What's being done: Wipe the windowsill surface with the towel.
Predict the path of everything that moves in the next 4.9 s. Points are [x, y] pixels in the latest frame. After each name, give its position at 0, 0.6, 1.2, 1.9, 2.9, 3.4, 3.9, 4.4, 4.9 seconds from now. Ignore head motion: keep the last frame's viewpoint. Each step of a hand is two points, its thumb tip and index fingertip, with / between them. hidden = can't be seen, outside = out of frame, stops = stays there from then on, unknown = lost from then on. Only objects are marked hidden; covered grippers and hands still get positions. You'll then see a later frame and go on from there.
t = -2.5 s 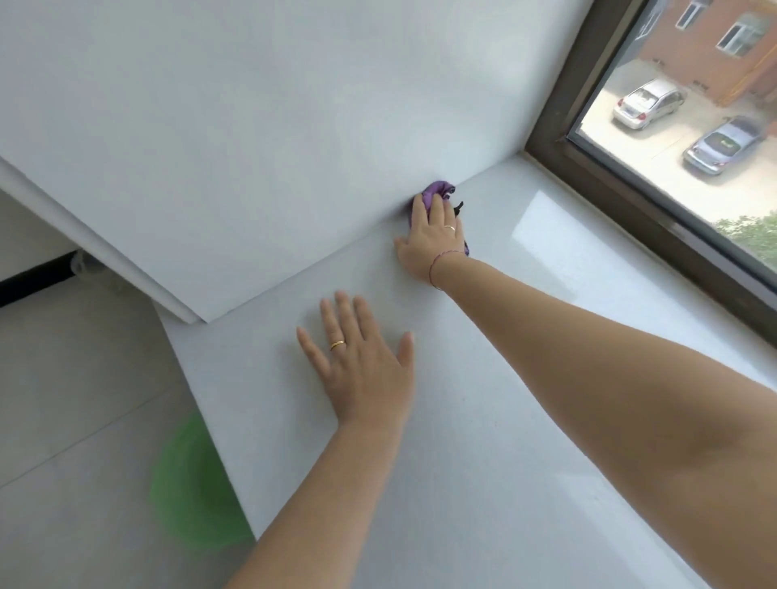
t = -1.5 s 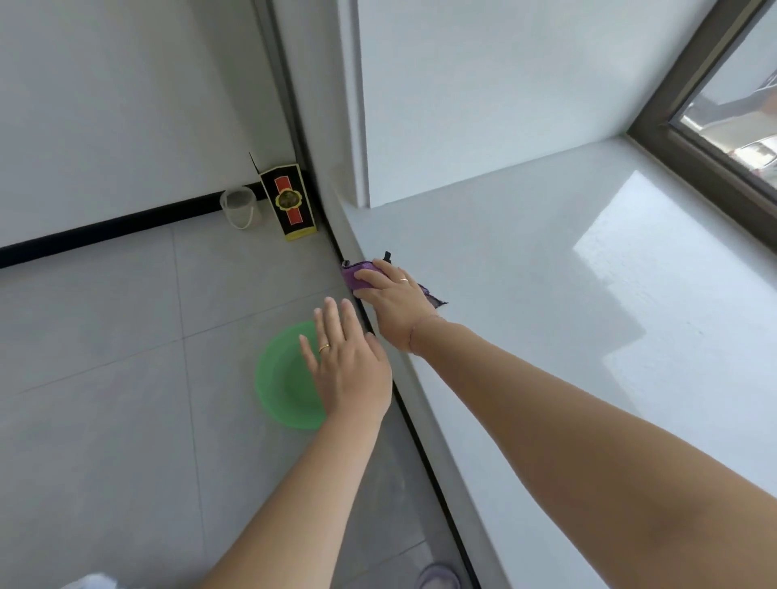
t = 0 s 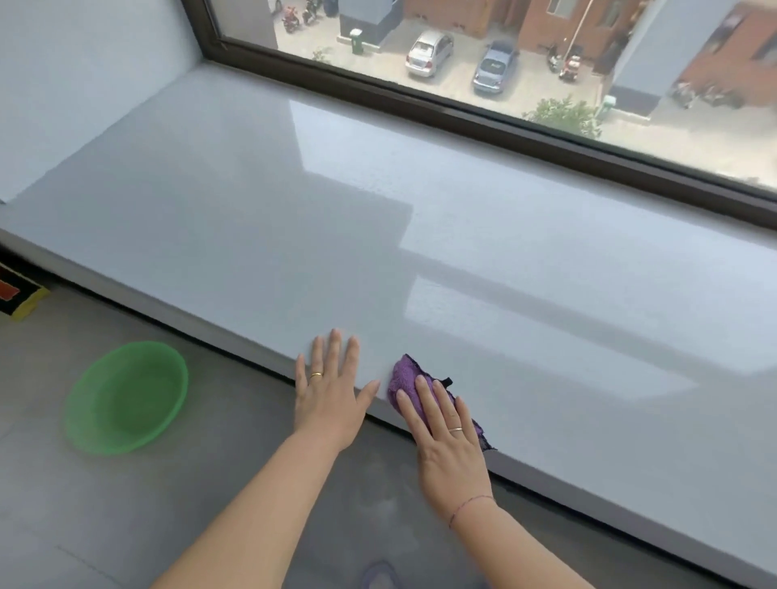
purple towel with black trim: [420, 391] [620, 468] outside outside outside outside outside outside [647, 481]
left hand: [373, 374]/[348, 330] [575, 456]/[562, 402] outside outside outside outside outside outside [592, 442]/[599, 396]
right hand: [442, 447]/[409, 392] [641, 543]/[608, 465] outside outside outside outside outside outside [616, 500]/[628, 479]

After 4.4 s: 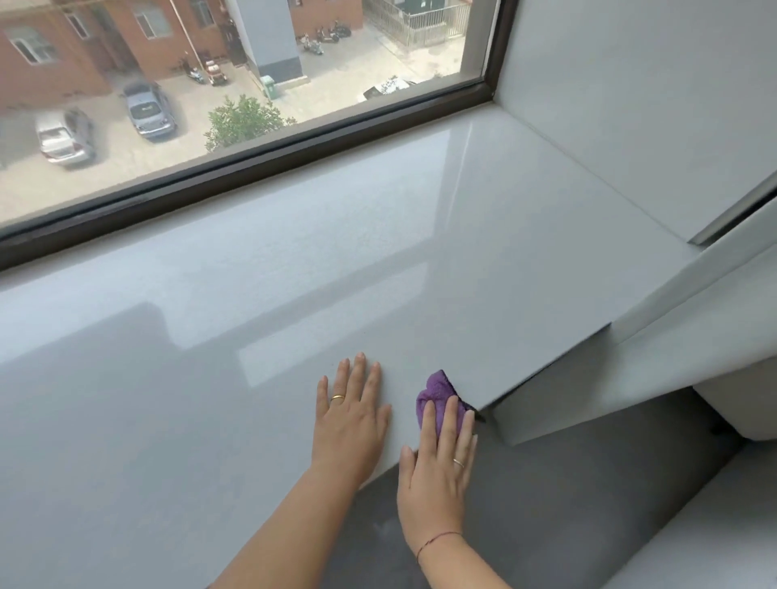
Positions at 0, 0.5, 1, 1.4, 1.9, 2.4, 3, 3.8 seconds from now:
purple towel with black trim: [441, 401] [232, 526] outside outside outside outside outside outside
left hand: [383, 396]/[371, 353] [184, 533]/[164, 484] outside outside outside outside outside unknown
right hand: [408, 446]/[427, 413] outside/[234, 529] outside outside outside outside outside unknown

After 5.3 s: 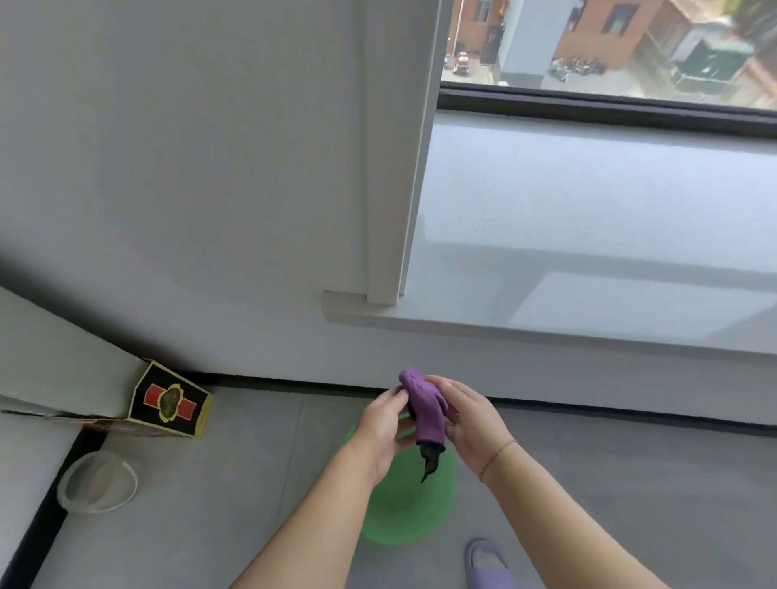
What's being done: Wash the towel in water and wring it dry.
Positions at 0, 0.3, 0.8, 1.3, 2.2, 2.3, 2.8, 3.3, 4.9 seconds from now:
purple towel with black trim: [425, 413] [395, 456] [406, 473] [395, 469] [400, 471] [400, 466] [387, 467] [400, 469] [406, 469]
left hand: [410, 391]/[424, 389] [394, 430]/[389, 433] [380, 479]/[383, 466] [379, 462]/[382, 449] [399, 454]/[404, 462] [386, 455]/[390, 461] [384, 448]/[393, 460] [397, 458]/[403, 462] [407, 485]/[409, 481]
right hand: [433, 386]/[422, 381] [398, 450]/[410, 429] [428, 453]/[425, 457] [404, 461]/[407, 448] [405, 442]/[409, 448] [413, 445]/[417, 445] [381, 456]/[382, 463] [410, 447]/[410, 451] [403, 438]/[394, 440]

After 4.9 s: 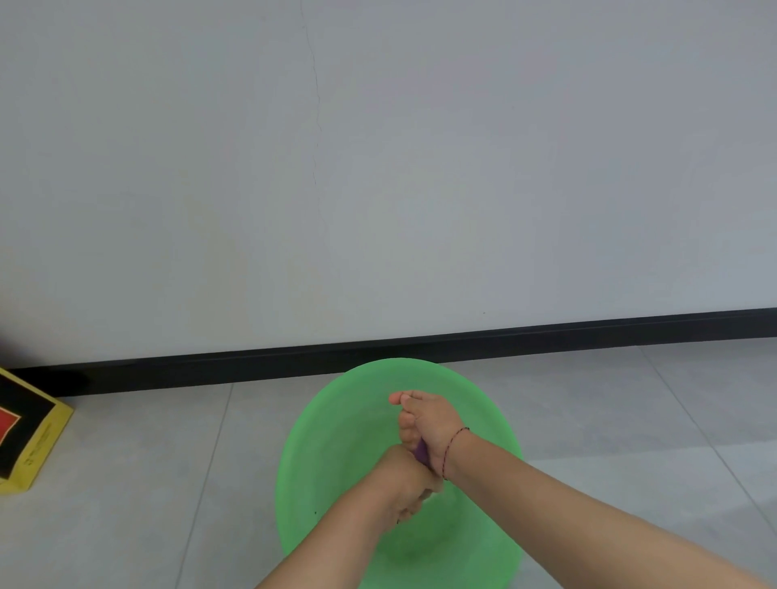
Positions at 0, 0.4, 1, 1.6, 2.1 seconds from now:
purple towel with black trim: [420, 453] [419, 457] [418, 463] [390, 409] [401, 399]
left hand: [429, 488]/[430, 475] [418, 473]/[429, 488] [411, 472]/[416, 487] [396, 391]/[409, 391] [373, 385]/[366, 387]
right hand: [404, 398]/[387, 403] [408, 398]/[409, 416] [412, 412]/[410, 418] [394, 401]/[399, 396] [414, 367]/[413, 368]

